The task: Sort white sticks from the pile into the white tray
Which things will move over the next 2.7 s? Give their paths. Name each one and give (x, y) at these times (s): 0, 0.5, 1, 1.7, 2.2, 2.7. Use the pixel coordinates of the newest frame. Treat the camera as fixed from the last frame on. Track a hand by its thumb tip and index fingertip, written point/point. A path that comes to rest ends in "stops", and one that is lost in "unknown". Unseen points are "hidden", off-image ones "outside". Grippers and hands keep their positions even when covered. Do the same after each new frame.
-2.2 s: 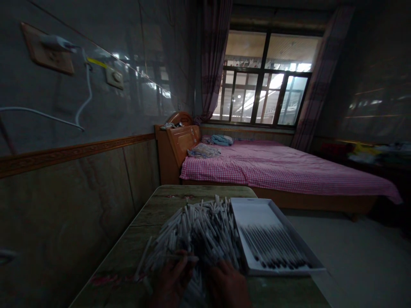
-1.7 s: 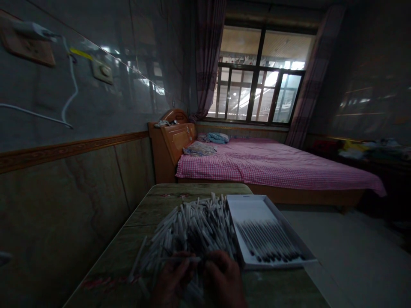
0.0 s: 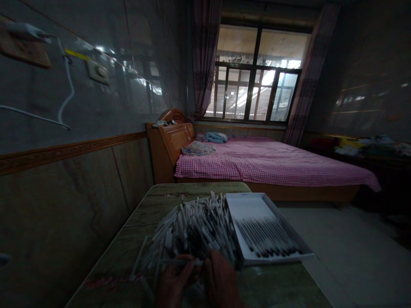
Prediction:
white pen-like stick: (184, 262) (185, 264) (186, 262) (187, 262) (187, 264) (195, 253)
left hand: (197, 259)/(191, 260) (198, 261)/(194, 262) (198, 260)/(195, 261) (199, 261)/(195, 264) (200, 266)/(199, 268) (154, 252)/(161, 245)
right hand: (210, 261)/(204, 265) (208, 265)/(206, 274) (209, 262)/(207, 275) (207, 270)/(207, 280) (206, 268)/(206, 289) (205, 259)/(206, 276)

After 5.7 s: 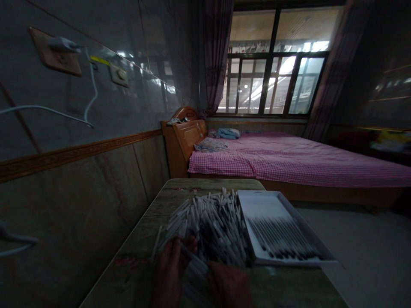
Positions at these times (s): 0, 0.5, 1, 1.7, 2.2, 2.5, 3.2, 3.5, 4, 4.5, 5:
white pen-like stick: (195, 258) (197, 257) (253, 227) (258, 237) stops
white pen-like stick: hidden hidden hidden hidden (201, 266) (188, 256) (144, 239) (151, 236) (154, 237) (170, 239) (176, 242)
left hand: (184, 238)/(184, 239) (189, 235)/(190, 234) unknown
right hand: (211, 278)/(205, 270) (200, 279)/(202, 295) (258, 234)/(257, 238) (219, 282)/(219, 278) (222, 283)/(220, 285) (207, 276)/(206, 277) (200, 252)/(197, 249) (203, 252)/(200, 249) (208, 248)/(204, 251) (203, 253)/(198, 259) (204, 255)/(195, 255)

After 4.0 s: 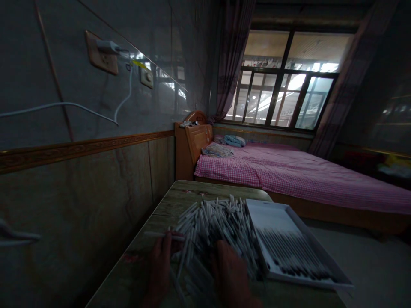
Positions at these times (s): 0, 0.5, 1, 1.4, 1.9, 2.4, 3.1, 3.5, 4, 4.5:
white pen-like stick: (164, 236) (179, 241) (186, 244) (196, 253) (182, 238) (182, 242) (190, 247) (192, 249) (191, 252) (191, 252)
left hand: (172, 233)/(176, 236) (179, 237)/(179, 237) (193, 244)/(194, 246) (209, 257)/(205, 255) (182, 243)/(184, 237) (189, 246)/(188, 241) (200, 251)/(194, 247) (200, 250)/(196, 247) (201, 251)/(198, 250) (202, 251)/(199, 252)
right hand: (218, 255)/(214, 257) (215, 258)/(209, 264) (215, 261)/(206, 260) (222, 254)/(218, 233) (235, 273)/(225, 276) (233, 280)/(222, 283) (212, 252)/(213, 253) (210, 254)/(211, 253) (212, 257)/(209, 255) (215, 257)/(211, 265)

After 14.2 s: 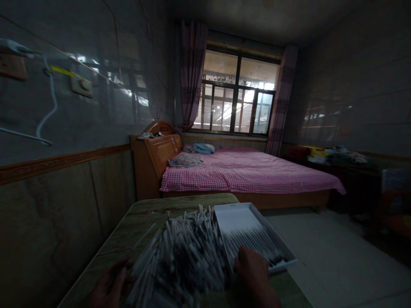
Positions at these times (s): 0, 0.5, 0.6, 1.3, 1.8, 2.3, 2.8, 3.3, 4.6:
left hand: (128, 266)/(126, 263) (116, 264)/(122, 263) (120, 265)/(128, 263) (155, 281)/(157, 291) (150, 274)/(157, 275) unknown
right hand: (243, 258)/(241, 258) (239, 252)/(239, 260) (227, 255)/(226, 260) outside (199, 291)/(192, 288) (204, 287)/(195, 286) (209, 286)/(196, 285) (205, 287)/(193, 284) (185, 304)/(180, 285)

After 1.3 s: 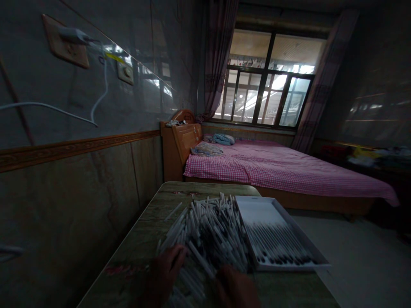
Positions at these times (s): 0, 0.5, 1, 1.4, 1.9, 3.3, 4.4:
left hand: (187, 250)/(188, 258) (184, 243)/(188, 245) unknown
right hand: (219, 283)/(217, 283) (223, 267)/(216, 263) (227, 265)/(219, 263) (232, 265)/(221, 262) (229, 265)/(219, 261) (212, 275)/(208, 258) (232, 257)/(227, 245)

